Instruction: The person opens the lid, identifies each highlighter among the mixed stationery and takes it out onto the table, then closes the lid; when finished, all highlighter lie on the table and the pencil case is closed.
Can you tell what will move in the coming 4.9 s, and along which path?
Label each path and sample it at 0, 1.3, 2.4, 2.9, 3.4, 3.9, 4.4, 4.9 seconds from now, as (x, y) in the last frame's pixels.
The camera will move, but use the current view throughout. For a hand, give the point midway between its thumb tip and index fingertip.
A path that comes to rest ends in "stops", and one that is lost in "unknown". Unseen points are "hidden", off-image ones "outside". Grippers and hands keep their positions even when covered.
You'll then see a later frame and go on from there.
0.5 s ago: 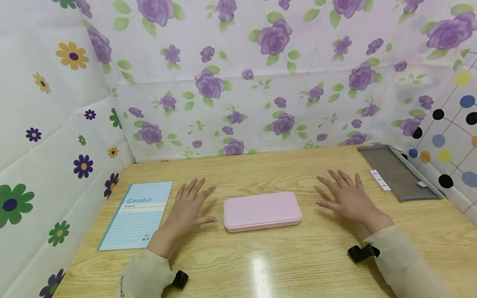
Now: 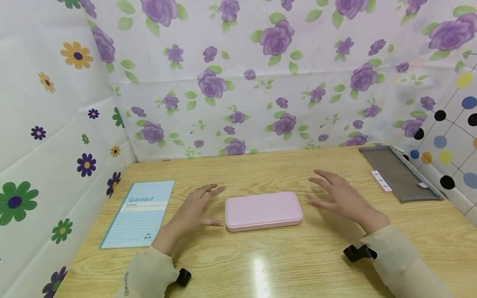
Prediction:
left hand: (222, 204) (235, 212) (235, 211) (235, 212) (236, 212) (235, 212) (229, 211) (225, 213)
right hand: (304, 189) (271, 207) (269, 207) (269, 207) (268, 205) (268, 202) (269, 198) (273, 188)

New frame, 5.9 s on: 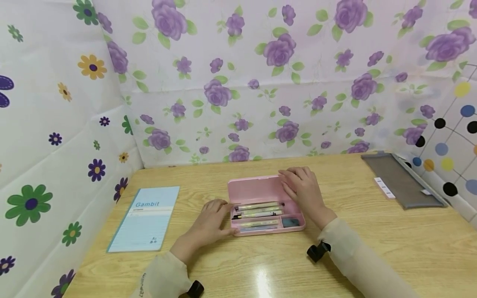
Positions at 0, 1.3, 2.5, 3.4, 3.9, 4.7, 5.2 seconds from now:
right hand: (276, 177) (280, 179) (281, 182) (285, 191) (282, 203) (278, 212) (275, 213)

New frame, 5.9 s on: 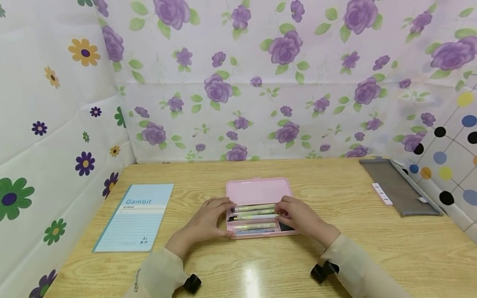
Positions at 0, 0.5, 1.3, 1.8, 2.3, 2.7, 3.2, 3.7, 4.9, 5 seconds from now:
pale yellow and white highlighter: (257, 216) (261, 214) (288, 199) (303, 191) (315, 195) (319, 199) (320, 201) (319, 202) (323, 205) (323, 205)
right hand: (272, 215) (277, 211) (300, 198) (314, 192) (326, 197) (329, 200) (330, 203) (327, 203) (310, 190) (306, 192)

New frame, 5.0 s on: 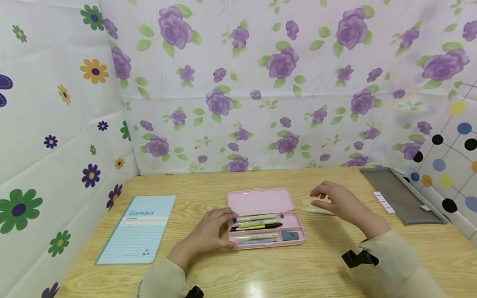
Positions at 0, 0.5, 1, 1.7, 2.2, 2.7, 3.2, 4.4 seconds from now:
pale yellow highlighter: (256, 223) (256, 223) (256, 223) (256, 223) (258, 220) (269, 215) (288, 206) (320, 211)
right hand: (307, 199) (287, 209) (277, 216) (273, 220) (276, 216) (286, 211) (302, 206) (334, 214)

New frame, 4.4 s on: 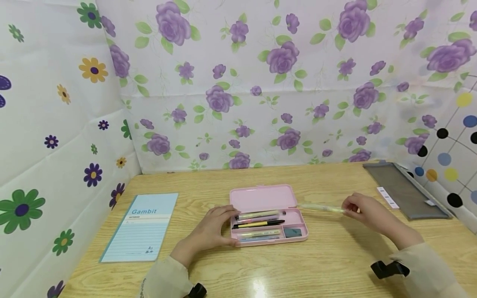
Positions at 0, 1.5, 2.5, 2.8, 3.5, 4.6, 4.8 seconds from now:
right hand: (337, 210) (339, 215) (326, 200) (313, 198) (288, 206) (272, 213) (272, 213)

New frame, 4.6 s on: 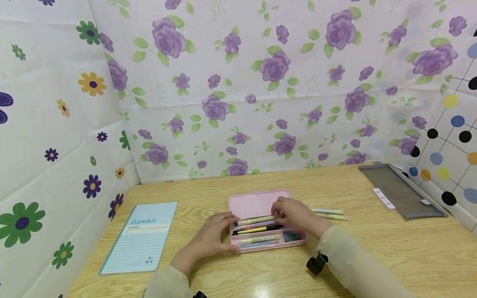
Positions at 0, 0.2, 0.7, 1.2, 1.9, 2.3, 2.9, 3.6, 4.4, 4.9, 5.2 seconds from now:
pale yellow highlighter: (257, 220) (257, 220) (257, 221) (258, 221) (266, 216) (273, 210) (290, 208) (309, 210) (321, 215) (324, 220) (325, 220)
right hand: (271, 217) (270, 218) (271, 218) (271, 219) (279, 213) (287, 209) (303, 206) (323, 212) (335, 220) stops

